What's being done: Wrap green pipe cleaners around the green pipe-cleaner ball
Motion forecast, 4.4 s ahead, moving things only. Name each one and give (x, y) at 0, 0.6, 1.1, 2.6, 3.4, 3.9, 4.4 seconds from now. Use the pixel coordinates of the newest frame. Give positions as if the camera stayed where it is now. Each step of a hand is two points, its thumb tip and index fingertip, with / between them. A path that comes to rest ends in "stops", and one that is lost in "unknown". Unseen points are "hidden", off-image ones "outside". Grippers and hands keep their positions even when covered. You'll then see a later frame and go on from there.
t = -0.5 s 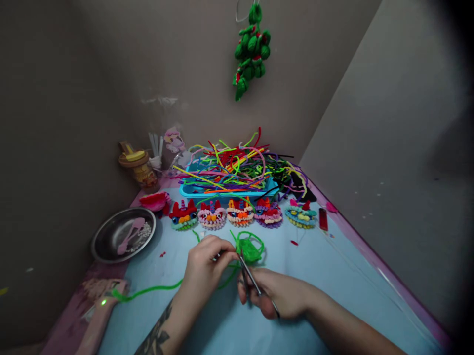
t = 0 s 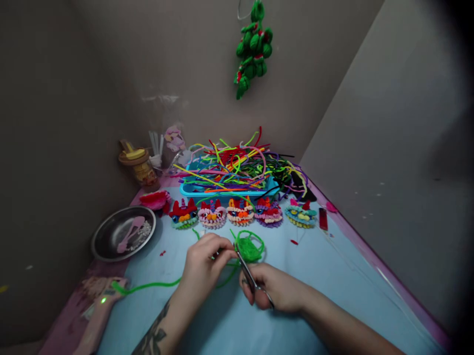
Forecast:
small metal scissors: (250, 275) (253, 268) (293, 268) (323, 253) stops
green pipe-cleaner ball: (250, 248) (250, 248) (250, 248) (250, 248) (251, 249) (252, 221) (245, 222)
green pipe cleaner: (156, 285) (152, 291) (142, 280) (164, 285) (178, 205) stops
green pipe cleaner: (227, 279) (227, 279) (227, 279) (227, 279) (227, 279) (248, 282) (235, 275)
left hand: (232, 249)/(233, 254) (229, 246)/(228, 251) (192, 224)/(192, 220) (248, 272)/(241, 271) (235, 253)/(247, 238) (251, 226)/(248, 225) (243, 231)/(242, 227)
right hand: (249, 308)/(255, 304) (251, 304)/(245, 296) (290, 293)/(276, 282) (255, 262)/(258, 267) (273, 231)/(274, 236) (278, 231)/(278, 237) (255, 262)/(254, 267)

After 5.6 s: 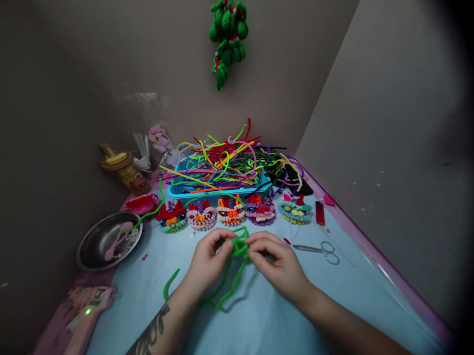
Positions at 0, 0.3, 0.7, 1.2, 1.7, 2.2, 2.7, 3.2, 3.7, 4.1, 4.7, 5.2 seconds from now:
green pipe-cleaner ball: (239, 245) (241, 243) (241, 246) (233, 240) (227, 236) (230, 229) (242, 255) (242, 254) (243, 255) (242, 253) (241, 249) (239, 245)
green pipe cleaner: (202, 301) (205, 303) (175, 296) (169, 295) (159, 298) (159, 290) (164, 281) stops
left hand: (235, 241)/(236, 238) (234, 240)/(235, 240) (238, 244)/(242, 237) (234, 241)/(236, 244) (228, 238)/(230, 240) (232, 242)/(233, 243) (238, 251)/(237, 249) (245, 258)/(243, 246) (239, 252)/(242, 251) (239, 254)/(239, 249) (240, 250)/(237, 248) (242, 251)/(244, 249)
right hand: (250, 251)/(249, 257) (252, 245)/(254, 250) (249, 253)/(249, 257) (247, 258)/(245, 259) (248, 245)/(249, 249) (249, 244)/(253, 245) (251, 250)/(248, 250) (252, 250)/(249, 256) (247, 251)/(247, 253) (248, 252)/(242, 249) (247, 254)/(245, 259) (249, 249)/(249, 249)

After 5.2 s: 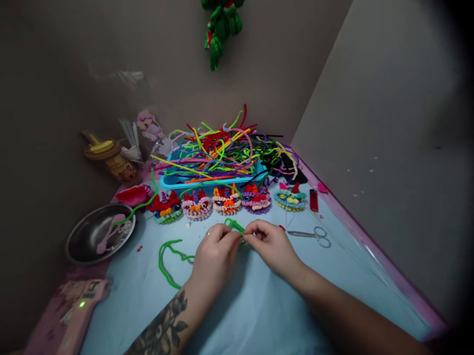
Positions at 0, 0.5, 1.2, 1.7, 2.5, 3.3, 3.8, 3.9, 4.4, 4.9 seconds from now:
green pipe-cleaner ball: (236, 233) (235, 230) (239, 234) (244, 239) (237, 229) (238, 232) (234, 226) (234, 226) (243, 238) (240, 243)
green pipe cleaner: (163, 269) (163, 269) (161, 268) (161, 268) (162, 266) (167, 262) stops
left hand: (239, 238)/(241, 237) (239, 238)/(240, 238) (238, 239)/(241, 241) (238, 239)/(241, 244) (238, 238)/(241, 239) (237, 239)/(241, 239) (234, 236)/(238, 237) (234, 236)/(238, 238) (243, 246)/(245, 249) (235, 239)/(241, 230)
right hand: (246, 236)/(245, 237) (246, 236)/(245, 239) (247, 235)/(244, 242) (248, 231)/(249, 234) (243, 236)/(242, 235) (241, 243)/(245, 243) (240, 239)/(246, 237) (242, 238)/(245, 236) (249, 243)/(250, 253) (247, 239)/(245, 246)

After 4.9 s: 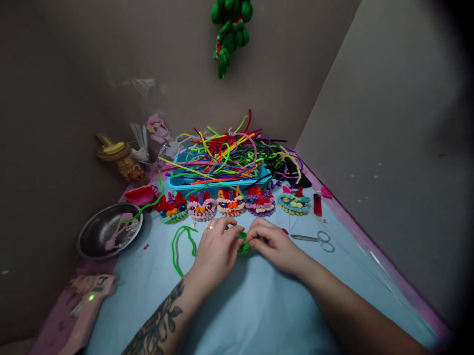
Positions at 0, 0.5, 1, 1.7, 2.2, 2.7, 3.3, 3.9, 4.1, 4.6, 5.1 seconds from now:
green pipe-cleaner ball: (243, 244) (243, 240) (241, 238) (243, 239) (248, 230) (251, 218) (239, 227) (241, 230) (239, 229) (245, 231) (248, 237)
left hand: (239, 240)/(245, 232) (242, 239)/(243, 247) (243, 239)/(245, 244) (242, 242)/(246, 243) (219, 224)/(220, 218) (240, 235)/(234, 214) (241, 238)/(231, 210) (242, 237)/(238, 221) (237, 234)/(236, 220) (240, 237)/(236, 220) (240, 233)/(238, 234)
right hand: (250, 240)/(248, 247) (249, 237)/(248, 240) (249, 234)/(247, 237) (250, 236)/(250, 244) (256, 224)/(261, 231) (262, 215)/(257, 216) (265, 220)/(251, 223) (269, 215)/(252, 224) (263, 227)/(251, 227) (262, 223)/(262, 234) (259, 230)/(252, 229)

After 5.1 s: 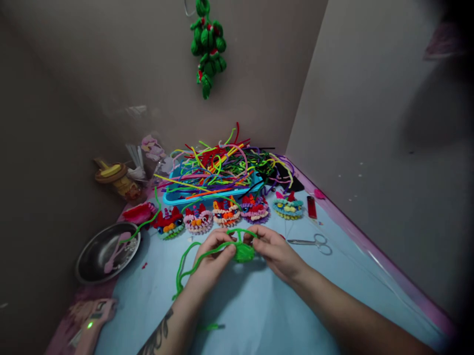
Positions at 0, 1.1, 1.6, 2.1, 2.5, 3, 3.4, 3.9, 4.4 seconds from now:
green pipe-cleaner ball: (242, 248) (246, 249) (246, 248) (245, 248) (246, 249) (241, 248) (235, 241) (235, 246) (251, 299)
left hand: (234, 244)/(232, 245) (236, 241)/(231, 245) (235, 243)/(235, 244) (235, 241)/(234, 246) (236, 241)/(237, 249) (234, 248)/(237, 252) (240, 248)/(231, 225) (246, 262)/(235, 231) (246, 300)/(265, 275)
right hand: (251, 239)/(246, 239) (248, 245)/(253, 232) (247, 247)/(251, 235) (244, 248)/(250, 237) (246, 247)/(251, 234) (241, 258)/(241, 240) (243, 248)/(247, 231) (251, 232)/(250, 232) (253, 242)/(242, 218)

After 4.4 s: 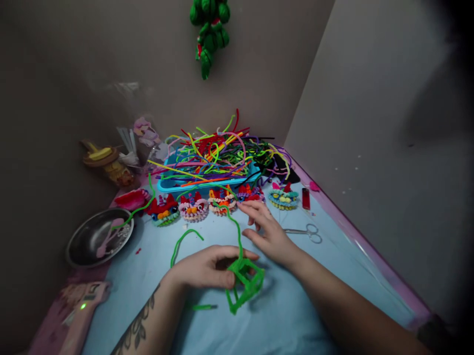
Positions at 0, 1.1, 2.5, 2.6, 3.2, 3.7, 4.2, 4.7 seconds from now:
green pipe-cleaner ball: (244, 282) (201, 190) (218, 166) (216, 166) (208, 157) (208, 156) (190, 148) (216, 163)
left hand: (239, 283)/(258, 260) (202, 200)/(207, 166) (216, 180)/(223, 159) (216, 179)/(222, 158) (212, 167)/(205, 138) (214, 166)/(205, 143) (196, 156)/(187, 140) (219, 173)/(214, 149)
right hand: (247, 230)/(237, 207) (249, 131)/(249, 137) (226, 156)/(229, 155) (224, 159)/(231, 157) (226, 160)/(221, 151) (226, 159)/(222, 157) (249, 175)/(246, 184) (256, 138)/(239, 152)

